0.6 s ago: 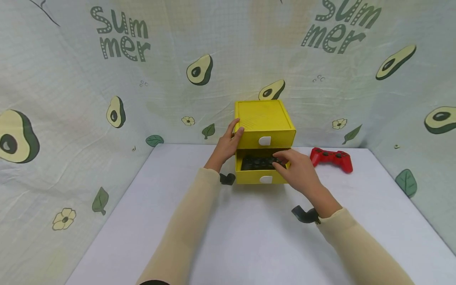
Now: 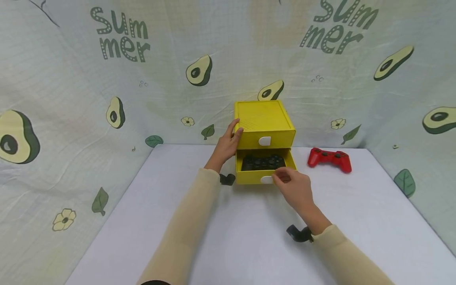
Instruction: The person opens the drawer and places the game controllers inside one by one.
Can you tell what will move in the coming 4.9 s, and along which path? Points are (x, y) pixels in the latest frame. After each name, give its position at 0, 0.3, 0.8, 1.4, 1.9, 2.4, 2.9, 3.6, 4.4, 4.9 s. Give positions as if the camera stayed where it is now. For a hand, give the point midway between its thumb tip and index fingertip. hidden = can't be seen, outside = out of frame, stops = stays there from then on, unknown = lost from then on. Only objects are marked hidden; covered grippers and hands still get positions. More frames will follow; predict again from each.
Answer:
black game controller: (264, 163) (264, 163) (264, 163) (263, 162) (263, 161) (263, 157) (263, 154) hidden hidden hidden
yellow drawer with white handle: (265, 173) (265, 173) (265, 173) (265, 171) (265, 169) (265, 166) (264, 163) (262, 158) stops
right hand: (276, 175) (273, 177) (271, 178) (271, 176) (270, 173) (270, 169) (269, 162) (268, 154) (268, 154) (270, 159)

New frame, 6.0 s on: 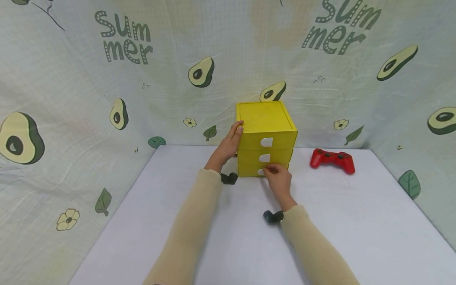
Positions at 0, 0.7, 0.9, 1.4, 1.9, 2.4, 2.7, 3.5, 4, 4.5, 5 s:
yellow drawer with white handle: (263, 171) (263, 171) (263, 171) (262, 171) (262, 171) (262, 173) (263, 174) (264, 179) (265, 182) stops
right hand: (268, 169) (268, 169) (268, 170) (268, 170) (268, 171) (268, 174) (269, 176) (272, 185) (273, 191) (273, 193) (276, 194)

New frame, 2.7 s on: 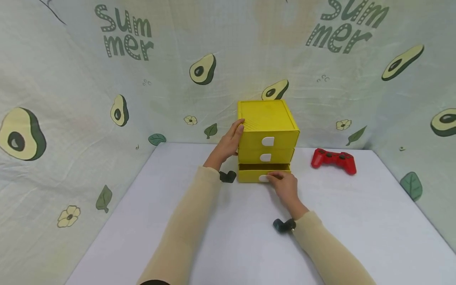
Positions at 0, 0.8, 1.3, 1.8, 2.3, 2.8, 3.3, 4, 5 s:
yellow drawer with white handle: (264, 174) (266, 179) (266, 182) stops
right hand: (270, 176) (273, 185) (274, 191) (274, 194) (277, 194) (285, 190) (298, 177) (312, 166) (322, 159)

